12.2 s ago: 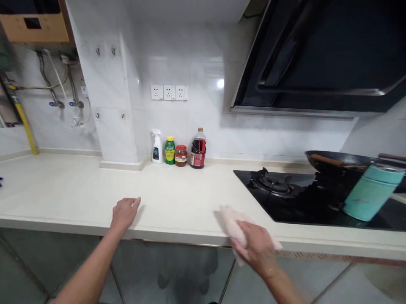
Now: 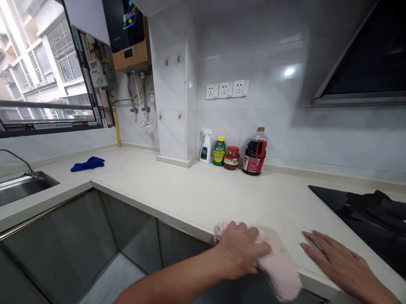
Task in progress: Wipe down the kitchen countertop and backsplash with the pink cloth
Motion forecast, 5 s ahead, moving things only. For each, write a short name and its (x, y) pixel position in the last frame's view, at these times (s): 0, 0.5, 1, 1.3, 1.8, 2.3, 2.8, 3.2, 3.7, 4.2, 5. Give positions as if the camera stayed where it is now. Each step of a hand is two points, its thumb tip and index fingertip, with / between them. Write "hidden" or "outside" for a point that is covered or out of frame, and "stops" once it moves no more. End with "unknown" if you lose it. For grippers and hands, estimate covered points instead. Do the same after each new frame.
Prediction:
pink cloth: (266, 253) (198, 222) (157, 190) (203, 191) (249, 229) (223, 223) (169, 186) (156, 172) (160, 168) (211, 170) (183, 187)
left hand: (256, 269)/(262, 246) (200, 224)/(201, 212) (165, 180)/(158, 181) (212, 188)/(206, 184) (231, 220)/(230, 202) (162, 190)/(162, 186) (162, 189)/(161, 182) (164, 194)/(163, 190) stops

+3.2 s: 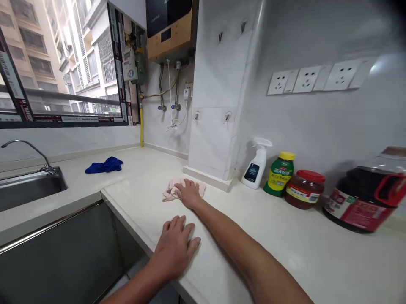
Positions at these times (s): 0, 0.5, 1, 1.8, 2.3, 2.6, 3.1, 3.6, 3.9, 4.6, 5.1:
pink cloth: (182, 189) (187, 183) (268, 201) (228, 230) (367, 271) outside (242, 277) outside outside outside outside
left hand: (196, 238)/(194, 226) (195, 239)/(195, 228) (193, 239)/(193, 227) (193, 234)/(192, 224) (194, 233)/(191, 222) (195, 232)/(192, 222) (192, 231)/(191, 221) stops
right hand: (176, 189)/(176, 185) (187, 187)/(190, 182) (266, 205)/(270, 201) (232, 242)/(225, 223) unknown

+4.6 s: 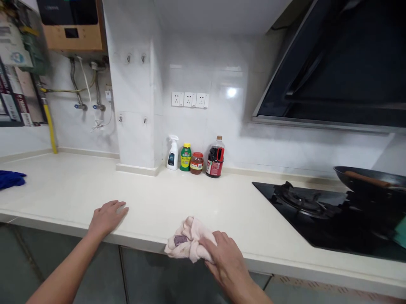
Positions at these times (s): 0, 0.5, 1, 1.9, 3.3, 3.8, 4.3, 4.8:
pink cloth: (189, 241) (227, 225) (210, 222) (200, 190) (225, 185) (246, 187) (296, 250) (332, 231)
right hand: (209, 259)/(200, 243) (241, 213)/(240, 212) (195, 234)/(196, 215) (195, 192)/(197, 186) (222, 187)/(222, 182) (239, 189)/(239, 186) (294, 258)/(285, 240) (334, 233)/(335, 223)

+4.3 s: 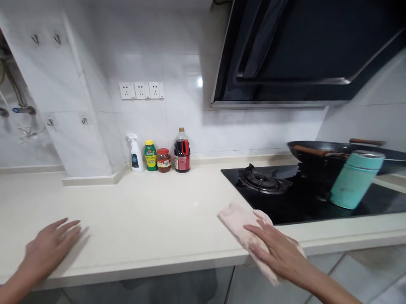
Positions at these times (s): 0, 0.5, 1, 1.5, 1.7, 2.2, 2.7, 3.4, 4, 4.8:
pink cloth: (254, 236) (282, 211) (234, 191) (210, 192) (213, 204) (307, 225) (297, 232) (283, 243) (308, 214) (376, 256)
left hand: (78, 225)/(78, 224) (165, 244)/(167, 231) (162, 245)/(164, 230) (162, 241)/(163, 229) (161, 241)/(161, 228) (161, 240)/(160, 226) (162, 240)/(161, 226) (156, 239)/(159, 228) (161, 240)/(161, 227) unknown
right hand: (251, 246)/(245, 228) (283, 213)/(284, 202) (228, 193)/(227, 184) (204, 196)/(203, 187) (211, 210)/(207, 201) (306, 225)/(299, 216) unknown

